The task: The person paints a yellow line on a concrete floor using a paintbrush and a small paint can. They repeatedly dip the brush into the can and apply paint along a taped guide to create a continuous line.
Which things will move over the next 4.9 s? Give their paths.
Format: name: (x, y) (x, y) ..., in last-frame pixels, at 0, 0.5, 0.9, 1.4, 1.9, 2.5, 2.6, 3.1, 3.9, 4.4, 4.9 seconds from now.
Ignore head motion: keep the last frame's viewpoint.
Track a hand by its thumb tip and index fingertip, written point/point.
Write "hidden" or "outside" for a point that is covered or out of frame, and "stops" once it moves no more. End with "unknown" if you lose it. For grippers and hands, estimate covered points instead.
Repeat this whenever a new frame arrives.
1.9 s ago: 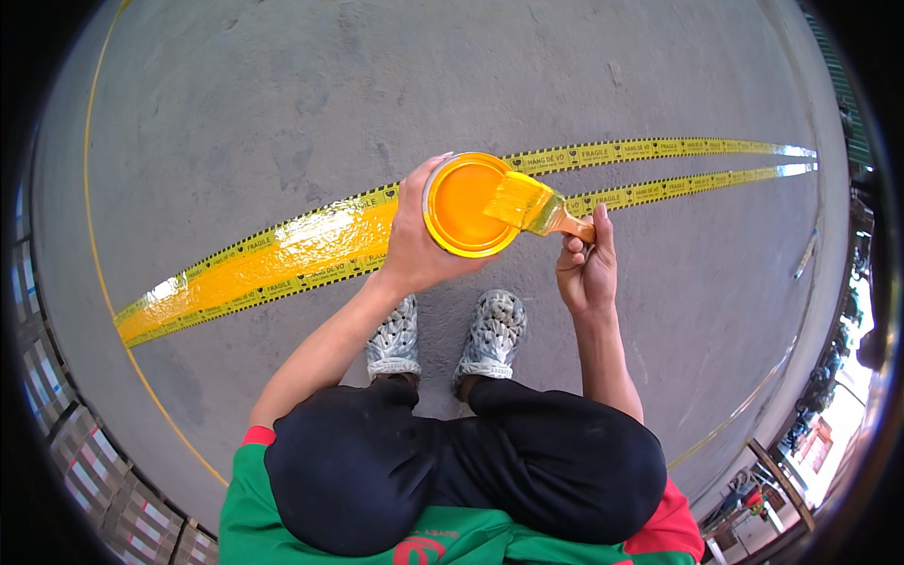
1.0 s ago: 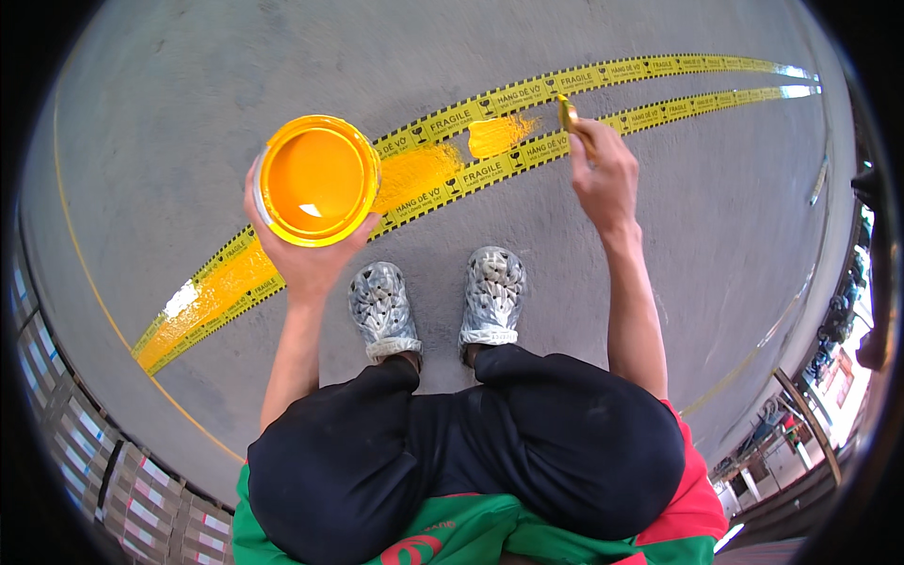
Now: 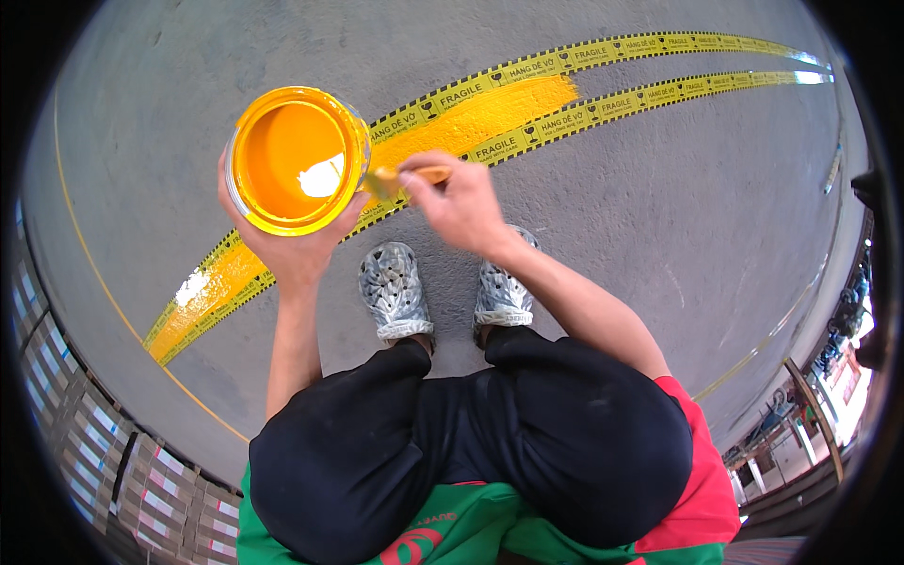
open can of yellow paint: (298, 160) (295, 159) (295, 161) (304, 161) (302, 160) (300, 164) (302, 161) (295, 161) (283, 169) (289, 140) (302, 88)
paintbrush with wooden handle: (404, 178) (524, 118) (589, 104) (435, 178) (553, 117) (611, 98) (545, 116) (625, 95) (635, 86) (547, 112) (541, 119)
left hand: (360, 188)/(236, 145) (355, 186)/(231, 146) (353, 188)/(229, 147) (362, 190)/(239, 144) (364, 188)/(236, 146) (364, 194)/(236, 153) (367, 193)/(237, 149) (355, 188)/(230, 149) (341, 194)/(222, 158) (350, 175)/(225, 122) (355, 127)/(235, 75)
right hand: (408, 181)/(407, 177) (517, 134)/(514, 124) (592, 104)/(590, 98) (447, 180)/(446, 171) (555, 129)/(552, 115) (606, 111)/(605, 97) (541, 137)/(538, 123) (620, 100)/(621, 90) (632, 80)/(632, 78) (563, 108)/(560, 102) (551, 116)/(547, 110)

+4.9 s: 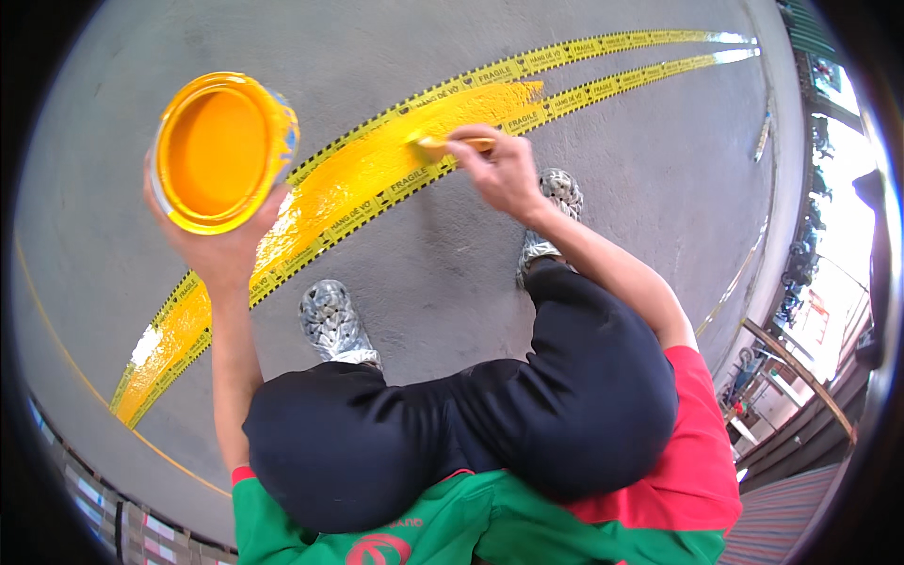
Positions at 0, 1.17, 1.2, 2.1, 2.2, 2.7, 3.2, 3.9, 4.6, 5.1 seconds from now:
open can of yellow paint: (225, 151) (440, 58) (440, 59) (319, 78) (318, 79) (404, 71) (461, 84) (532, 85) (549, 91) (548, 89)
paintbrush with wooden handle: (449, 145) (603, 75) (585, 78) (444, 151) (404, 163) (600, 87) (512, 112) (625, 86) (606, 83) (625, 78)
left hand: (274, 183)/(166, 144) (475, 110)/(382, 13) (476, 112)/(389, 15) (384, 105)/(247, 71) (379, 104)/(241, 72) (459, 119)/(344, 50) (500, 128)/(409, 49) (547, 131)/(504, 36) (552, 133)/(537, 42) (556, 134)/(533, 38)
right hand: (457, 142)/(454, 136) (597, 81)/(596, 75) (585, 84)/(584, 76) (445, 156)/(438, 143) (410, 162)/(401, 153) (618, 90)/(613, 87) (524, 114)/(520, 107) (647, 94)/(643, 81) (633, 72)/(620, 71) (650, 74)/(641, 70)

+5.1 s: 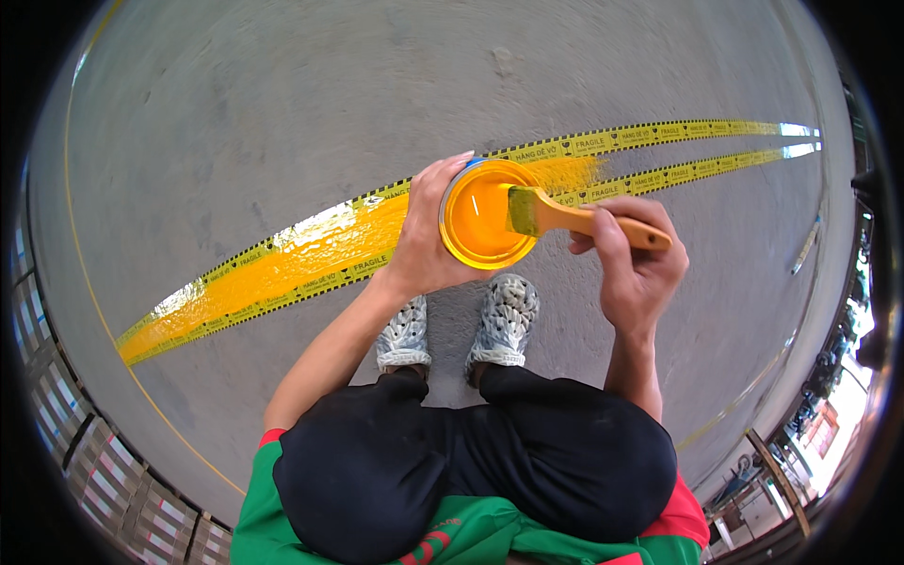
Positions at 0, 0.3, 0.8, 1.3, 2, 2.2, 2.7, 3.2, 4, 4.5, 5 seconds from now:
open can of yellow paint: (490, 213) (493, 202) (492, 201) (493, 204) (497, 205) (496, 206) (495, 210) (494, 212) (442, 198) (373, 201) (367, 200)
paintbrush with wooden handle: (568, 218) (559, 224) (564, 217) (612, 220) (618, 230) (629, 239) (567, 229) (561, 217) (593, 200) (571, 187) (630, 181)
left hand: (502, 257)/(468, 161) (508, 246)/(462, 148) (508, 247)/(458, 146) (509, 248)/(461, 149) (512, 254)/(466, 152) (512, 254)/(466, 152) (508, 254)/(464, 154) (509, 254)/(463, 158) (469, 234)/(416, 156) (413, 238)/(329, 169) unknown
right hand: (603, 216)/(597, 206) (597, 247)/(601, 225) (618, 241)/(620, 219) (691, 230)/(676, 213) (704, 253)/(698, 217) (713, 275)/(712, 229) (638, 221)/(621, 215) (619, 199)/(598, 206) (627, 208)/(621, 195) (564, 200)/(563, 188) (623, 185)/(624, 173)

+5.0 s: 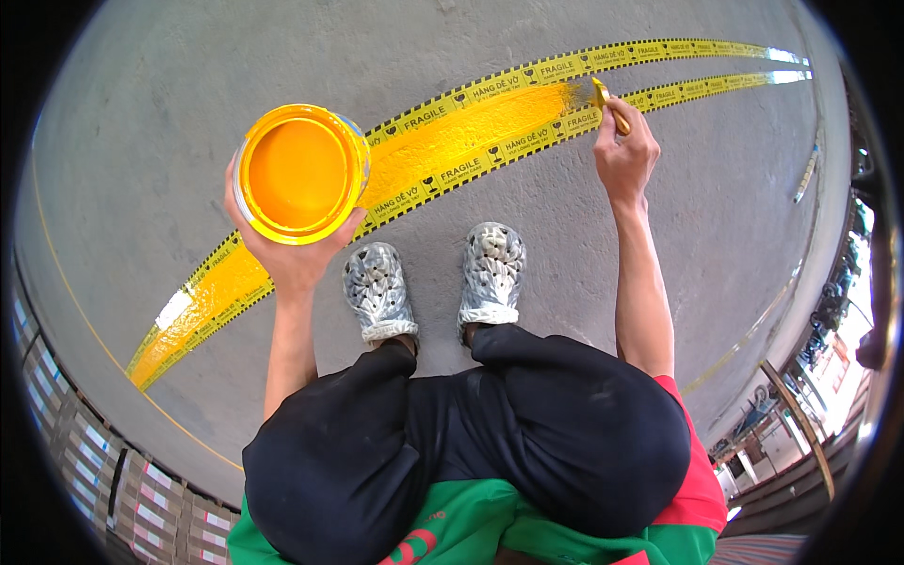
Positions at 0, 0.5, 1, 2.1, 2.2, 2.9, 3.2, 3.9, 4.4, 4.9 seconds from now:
open can of yellow paint: (301, 172) (293, 172) (295, 167) (293, 172) (297, 170) (281, 167) (273, 171) (217, 201) (225, 195) (227, 188)
paintbrush with wooden handle: (609, 105) (496, 140) (421, 192) (598, 107) (523, 124) (513, 128) (436, 164) (347, 217) (502, 128) (649, 91)
right hand: (601, 109)/(600, 96) (501, 137)/(495, 131) (426, 200)/(420, 187) (584, 118)/(584, 103) (519, 141)/(516, 126) (508, 146)/(504, 135) (436, 168)/(430, 155) (346, 229)/(343, 216) (503, 129)/(503, 118) (648, 93)/(648, 86)

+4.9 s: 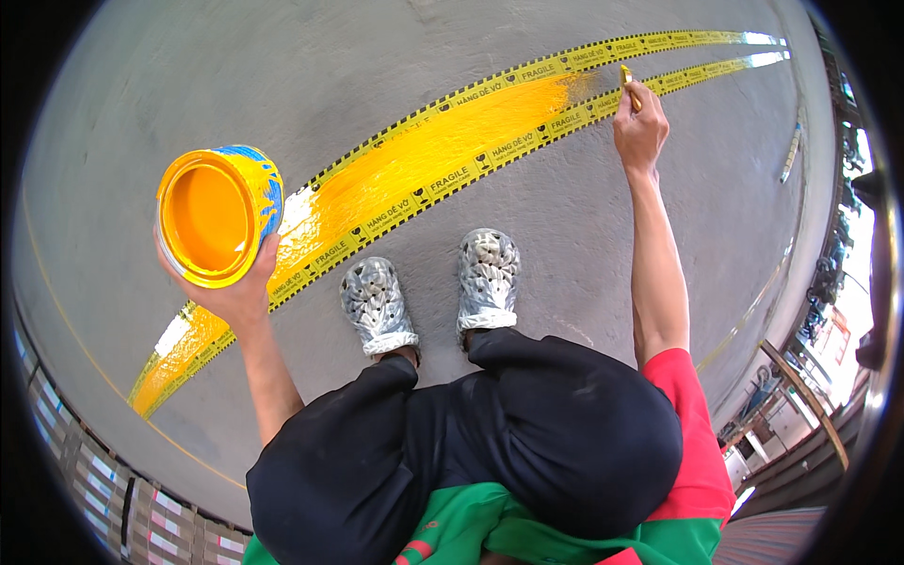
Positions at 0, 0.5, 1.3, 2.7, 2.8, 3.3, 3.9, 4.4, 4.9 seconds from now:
open can of yellow paint: (220, 213) (227, 178) (195, 120) (531, 32) (527, 31) (544, 30) (541, 31) (528, 31) (528, 30)
paintbrush with wooden handle: (630, 88) (571, 110) (630, 76) (605, 95) (659, 79) (559, 129) (557, 122) (638, 88) (638, 90)
left hand: (272, 224)/(166, 213) (288, 201)/(165, 169) (243, 147)/(126, 126) (567, 89)/outside (563, 87)/outside (576, 91)/outside (576, 93)/outside (565, 92)/outside (568, 90)/outside
right hand: (629, 89)/(628, 82) (582, 103)/(580, 98) (634, 75)/(628, 67) (612, 101)/(606, 92) (662, 83)/(659, 75) (561, 138)/(559, 126) (558, 144)/(560, 132) (634, 99)/(634, 86) (633, 98)/(634, 87)

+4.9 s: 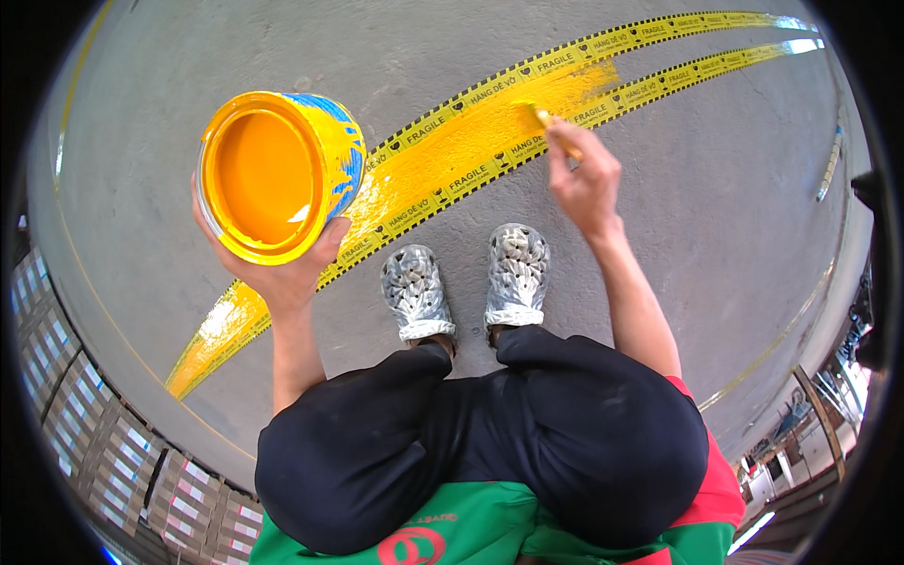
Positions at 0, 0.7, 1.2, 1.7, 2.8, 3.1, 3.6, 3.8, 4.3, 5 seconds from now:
paintbrush with wooden handle: (551, 127) (486, 161) (473, 175) (489, 161) (649, 75) (522, 133) (655, 72) (520, 136) (675, 73) (700, 80)
right hand: (546, 139)/(543, 126) (500, 167)/(485, 159) (490, 186)/(475, 181) (497, 171)/(484, 167) (647, 69)/(653, 64) (530, 148)/(527, 139) (646, 74)/(646, 66) (530, 148)/(526, 138) (664, 75)/(666, 70) (706, 79)/(709, 78)

